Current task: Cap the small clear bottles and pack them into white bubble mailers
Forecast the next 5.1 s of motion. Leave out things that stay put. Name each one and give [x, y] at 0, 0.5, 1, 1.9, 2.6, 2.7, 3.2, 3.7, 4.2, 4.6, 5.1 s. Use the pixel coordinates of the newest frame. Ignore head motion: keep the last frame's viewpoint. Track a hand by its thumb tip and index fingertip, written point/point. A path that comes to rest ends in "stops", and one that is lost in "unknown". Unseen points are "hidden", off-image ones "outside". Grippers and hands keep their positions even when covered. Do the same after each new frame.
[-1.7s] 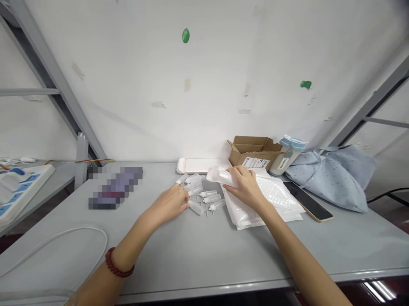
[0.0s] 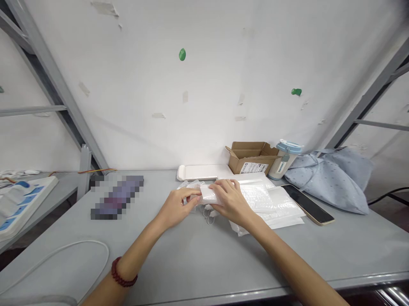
white bubble mailer: [235, 194] [242, 185] [241, 186] [233, 192] [244, 184] [244, 184] [240, 188] [233, 190] [233, 196] [232, 191] [231, 197]
small clear bottle with key ring: [189, 202] [188, 202] [188, 201] [194, 194] hidden hidden hidden hidden hidden hidden hidden
small clear bottle with key ring: [188, 210] [188, 210] [188, 210] [188, 210] [189, 207] [189, 205] [195, 187] [197, 189] hidden hidden hidden
left hand: [198, 196]/[204, 197] [179, 202]/[181, 201] [180, 202]/[178, 204] [194, 193]/[199, 191] [183, 211]/[181, 212] [184, 206]/[181, 209] [189, 189]/[189, 189] [195, 191]/[201, 187] [201, 200]/[201, 216] [194, 191]/[193, 196] [204, 202]/[201, 208]
right hand: [213, 200]/[210, 189] [224, 187]/[224, 177] [224, 188]/[223, 178] [216, 197]/[213, 186] [227, 184]/[227, 176] unknown

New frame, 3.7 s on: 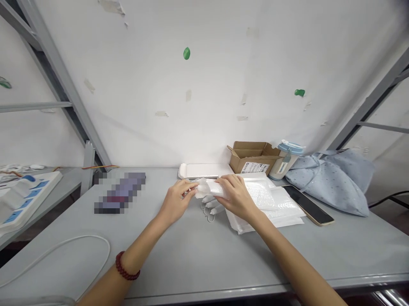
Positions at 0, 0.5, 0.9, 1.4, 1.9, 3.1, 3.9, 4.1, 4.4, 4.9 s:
white bubble mailer: [235, 189] [234, 195] [233, 190] [232, 195] [228, 200] [226, 193] stops
left hand: [196, 189]/[202, 185] [202, 198]/[202, 213] [196, 189]/[194, 193] [205, 199]/[202, 206] [206, 204]/[205, 203] [198, 188]/[198, 198] [211, 203]/[210, 205] [211, 201]/[208, 205] [210, 201]/[205, 209] [210, 205]/[211, 199]
right hand: [217, 193]/[215, 183] [211, 201]/[207, 192] [217, 195]/[214, 184] [213, 205]/[208, 192] [210, 212]/[201, 192] [219, 197]/[207, 183] [212, 200]/[206, 187] [211, 201]/[206, 188] [207, 205]/[203, 193] [203, 209]/[199, 200]

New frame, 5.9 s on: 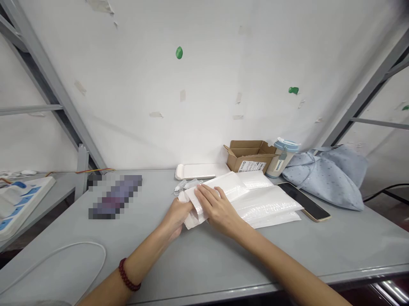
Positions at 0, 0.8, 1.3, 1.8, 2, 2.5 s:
white bubble mailer: [215, 195] [231, 189] [256, 169] [256, 180] [254, 182] [252, 180]
left hand: [201, 201]/[200, 195] [203, 201]/[209, 193] [225, 176]/[223, 179] [228, 185]/[226, 183] [226, 192]/[221, 193] [243, 200]/[232, 207]
right hand: [208, 204]/[194, 193] [211, 195]/[214, 202] [238, 170]/[233, 164] [240, 176]/[236, 174] [241, 175]/[237, 175] [236, 177]/[234, 175]

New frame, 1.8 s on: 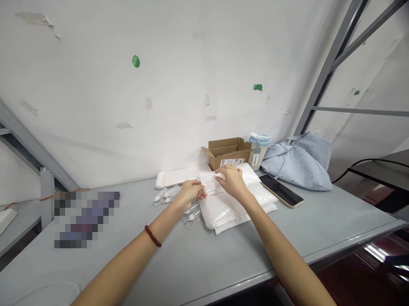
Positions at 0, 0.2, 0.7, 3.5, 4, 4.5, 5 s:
white bubble mailer: [230, 178] [230, 181] [230, 179] [220, 183] stops
white bubble mailer: [183, 176] [183, 176] [183, 176] [179, 177] [176, 175] [174, 183] [198, 182]
left hand: [206, 187]/[204, 185] [204, 195]/[200, 196] [219, 200]/[210, 209] [167, 179]/[168, 182] [167, 182]/[169, 185] [154, 186]/[157, 185] [166, 197]/[168, 193]

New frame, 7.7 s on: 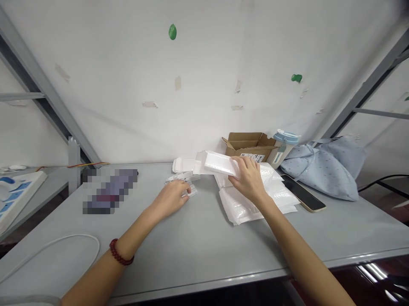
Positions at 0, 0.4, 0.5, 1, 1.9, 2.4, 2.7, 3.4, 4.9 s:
white bubble mailer: [234, 167] [236, 166] [235, 166] [227, 176] [236, 165] [234, 165] [230, 172] [224, 177] [220, 188]
small clear bottle with key ring: [191, 192] [197, 196] [196, 185] [193, 176] hidden hidden hidden hidden hidden
left hand: [189, 194]/[192, 195] [196, 197]/[194, 198] [195, 189]/[192, 190] [192, 179]/[194, 170] unknown
right hand: [233, 174]/[231, 160] [234, 172]/[233, 159] [233, 173]/[232, 160] [228, 180]/[223, 167] [235, 171]/[234, 160] [234, 172]/[233, 162] [231, 177]/[227, 166] [225, 183]/[219, 171] [210, 192]/[204, 180]

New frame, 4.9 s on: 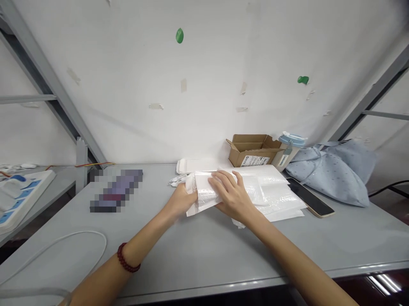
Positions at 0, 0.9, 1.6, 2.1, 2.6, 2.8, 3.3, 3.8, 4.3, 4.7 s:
white bubble mailer: [225, 190] [227, 191] [241, 181] [245, 181] [253, 159] [258, 168] [256, 174] stops
white bubble mailer: [203, 165] [203, 165] [203, 165] [203, 165] [203, 165] [203, 165] [203, 165] [204, 164] [206, 162] [212, 159]
left hand: [207, 191]/[208, 184] [203, 187]/[205, 189] [199, 179]/[203, 185] [203, 190]/[206, 191] [229, 166]/[219, 178] [235, 173]/[226, 180] [217, 166]/[217, 166] [201, 170]/[203, 173] [197, 158]/[198, 162] [187, 170]/[189, 170]
right hand: [214, 194]/[209, 182] [218, 195]/[203, 182] [221, 189]/[208, 183] [219, 189]/[213, 184] [246, 164]/[252, 147] [246, 164]/[247, 157] [241, 171]/[242, 166] stops

